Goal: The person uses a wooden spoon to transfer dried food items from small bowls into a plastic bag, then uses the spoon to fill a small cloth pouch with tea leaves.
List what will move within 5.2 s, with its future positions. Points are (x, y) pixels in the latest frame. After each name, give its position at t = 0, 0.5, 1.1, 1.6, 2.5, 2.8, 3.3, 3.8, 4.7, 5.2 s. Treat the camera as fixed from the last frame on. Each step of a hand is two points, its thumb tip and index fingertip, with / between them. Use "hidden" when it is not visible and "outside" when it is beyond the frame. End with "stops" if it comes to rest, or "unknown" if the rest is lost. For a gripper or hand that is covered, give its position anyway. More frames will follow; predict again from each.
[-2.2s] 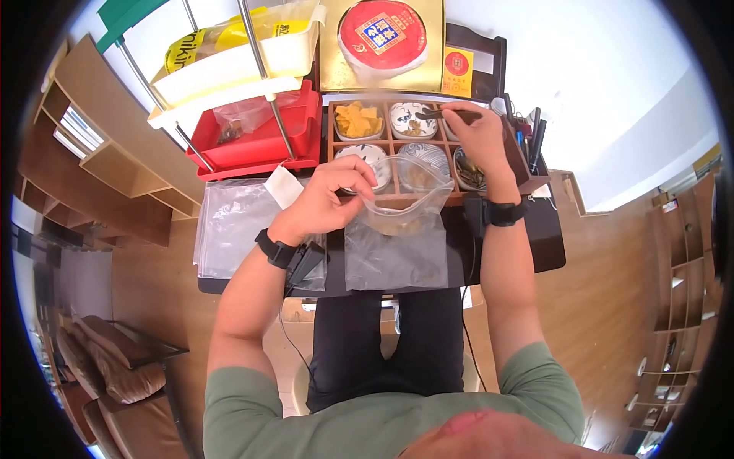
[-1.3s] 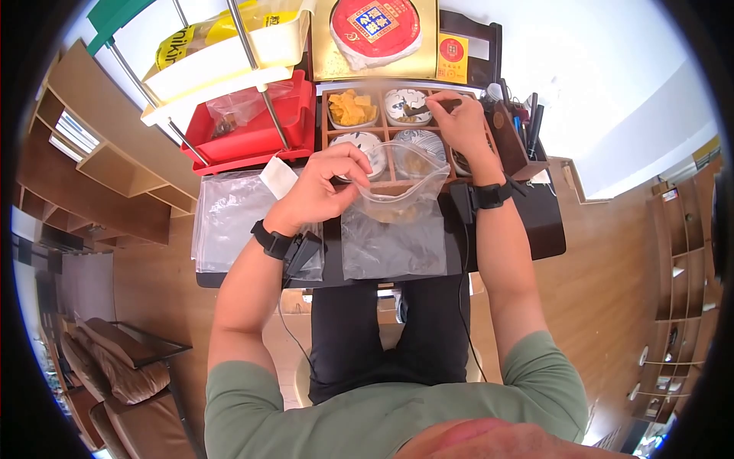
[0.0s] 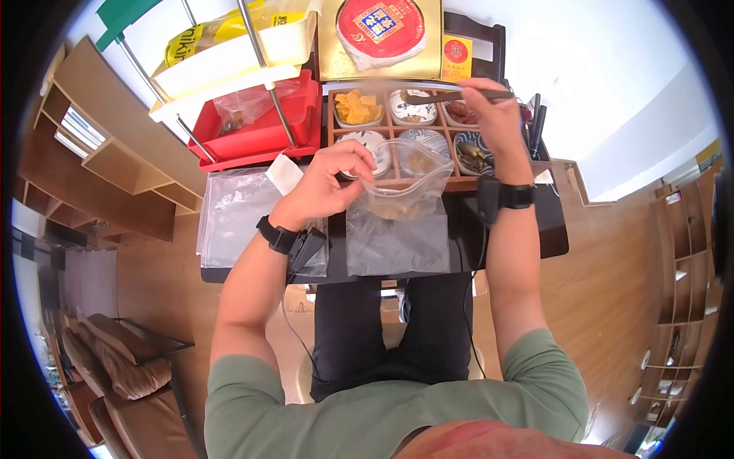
dark wooden spoon-like tongs: (459, 95) (478, 102) (446, 105) (445, 104) (469, 108) (454, 140) (438, 107) (440, 108) (447, 143) (469, 121)
right hand: (463, 92)/(458, 90) (462, 106)/(455, 107) (437, 101)/(441, 103) (438, 101)/(437, 97) (484, 97)/(477, 91) (459, 128)/(454, 129) (435, 102)/(438, 105) (431, 106)/(430, 102) (452, 136)/(448, 135) (487, 105)/(479, 108)

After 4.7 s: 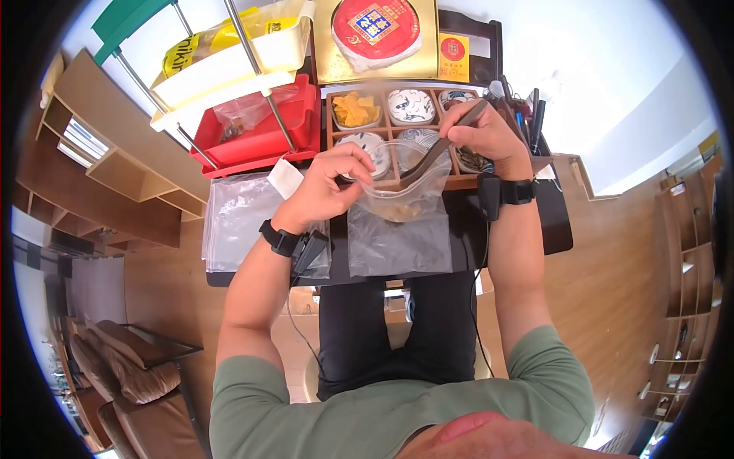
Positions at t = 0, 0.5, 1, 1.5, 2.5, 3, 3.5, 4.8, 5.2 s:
dark wooden spoon-like tongs: (444, 142) (465, 119) (467, 116) (465, 114) (465, 112) (466, 108) (467, 105) stops
right hand: (448, 135)/(445, 134) (482, 102)/(474, 105) (485, 95)/(475, 100) (482, 95)/(471, 97) (483, 92)/(472, 91) (485, 87)/(475, 92) (486, 84)/(476, 89) (481, 80)/(472, 88) (482, 79)/(474, 84)

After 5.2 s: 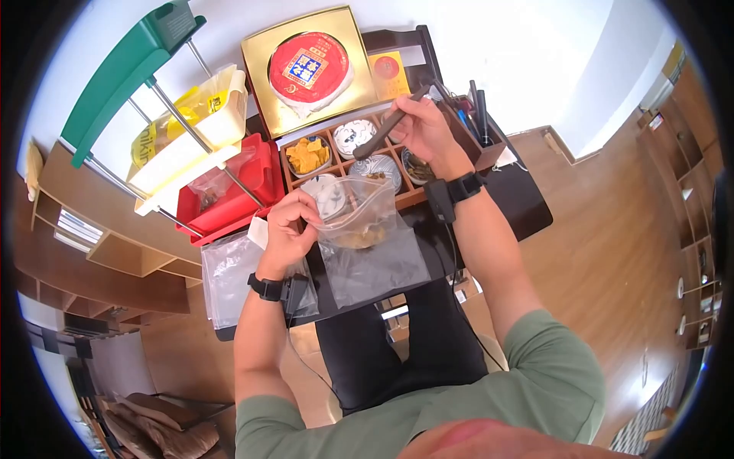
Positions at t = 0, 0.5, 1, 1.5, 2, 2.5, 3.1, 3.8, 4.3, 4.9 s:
dark wooden spoon-like tongs: (392, 120) (391, 111) (392, 111) (386, 111) (391, 107) (373, 120) (346, 124) (351, 121) (430, 113) (419, 159)
left hand: (313, 225)/(317, 224) (314, 224)/(319, 223) (312, 225)/(318, 223) (313, 224)/(318, 223) (313, 223)/(319, 222) (312, 223)/(317, 221) (312, 224)/(316, 224) (312, 225)/(317, 225) (314, 228)/(319, 225) (320, 206)/(325, 203)
right hand: (402, 95)/(395, 104) (404, 94)/(399, 103) (406, 93)/(400, 97) (403, 93)/(399, 101) (405, 91)/(395, 97) (370, 113)/(368, 118) (343, 119)/(348, 125) (350, 113)/(355, 119) (404, 106)/(393, 106) (402, 173)/(406, 166)

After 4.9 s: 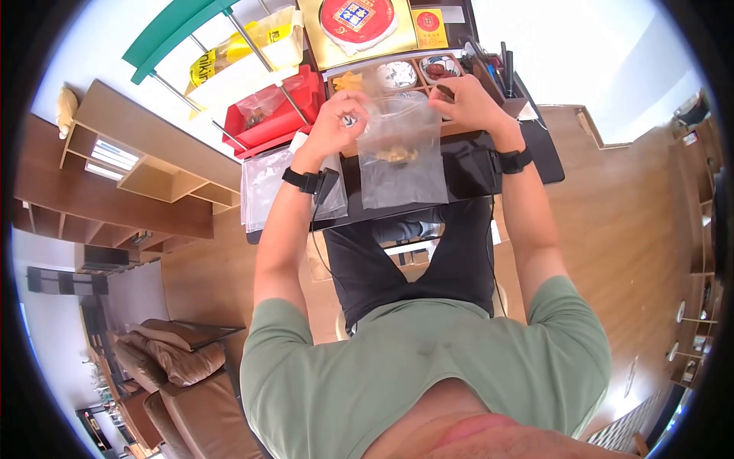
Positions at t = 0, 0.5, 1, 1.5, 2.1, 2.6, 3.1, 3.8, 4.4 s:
clear zip bag with dried food: (400, 149) (404, 129) (398, 130) (391, 124) (396, 121) (394, 125) stops
dark wooden spoon-like tongs: (447, 92) (475, 74) (487, 85) (487, 137) (462, 137) stops
left hand: (361, 123)/(365, 119) (355, 108)/(357, 102) (352, 103)/(348, 89) (341, 104)/(336, 84) (347, 105)/(345, 99) (342, 112)/(342, 101) (340, 111)/(338, 108) (345, 112)/(344, 110) (340, 109)/(333, 113)
right hand: (433, 102)/(437, 98) (447, 81)/(449, 80) (452, 86)/(454, 82) (508, 107)/(488, 125) (483, 122)/(475, 135) (480, 136)/(481, 136) (473, 149)/(479, 143) (440, 92)/(437, 88) (437, 88)/(436, 91)

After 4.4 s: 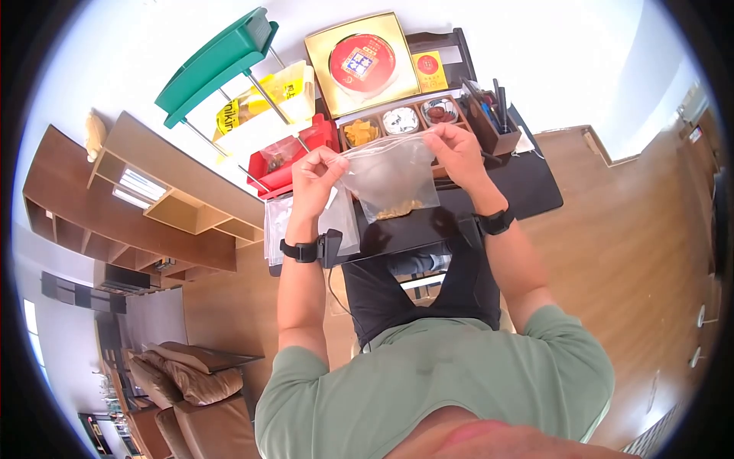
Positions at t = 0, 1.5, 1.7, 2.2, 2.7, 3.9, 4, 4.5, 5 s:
left hand: (346, 162)/(340, 165) (405, 137)/(401, 136) (405, 137)/(403, 136) (400, 138)/(399, 139) (388, 141)/(385, 138) (375, 145)/(373, 144) (370, 145)/(369, 144) (352, 147)/(351, 147) (347, 154)/(346, 151)
right hand: (427, 137)/(427, 140) (419, 141)/(420, 138) (418, 141)/(419, 138) (418, 141)/(420, 140) (417, 140)/(418, 139) (414, 142)/(416, 140) (412, 142)/(414, 140) (415, 138)/(417, 137) (400, 138)/(396, 120)

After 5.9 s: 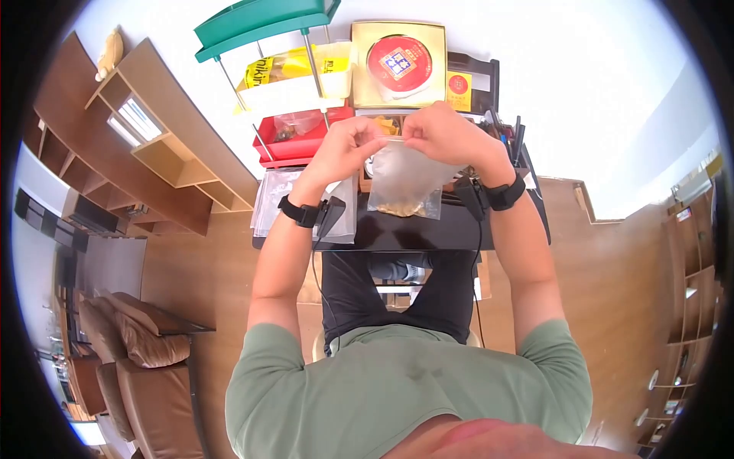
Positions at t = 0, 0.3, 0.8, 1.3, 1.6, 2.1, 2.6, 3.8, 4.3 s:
clear zip bag with dried food: (408, 179) (408, 175) (412, 169) (418, 168) (426, 168) (426, 173) (421, 172) (430, 174) (428, 176)
left hand: (385, 142)/(381, 143) (375, 142)/(371, 142) (372, 137)/(371, 136) (378, 137)/(375, 134) (411, 144)/(404, 130) (440, 140)/(432, 139) (440, 137)/(435, 138) (443, 134)/(439, 131) (422, 137)/(421, 133)
right hand: (413, 140)/(414, 137) (441, 143)/(441, 140) (457, 139)/(459, 138) (460, 143)/(464, 144) (457, 144)/(462, 145) (455, 147)/(455, 142) (446, 141)/(445, 140) (449, 139)/(447, 134) (442, 140)/(442, 136)

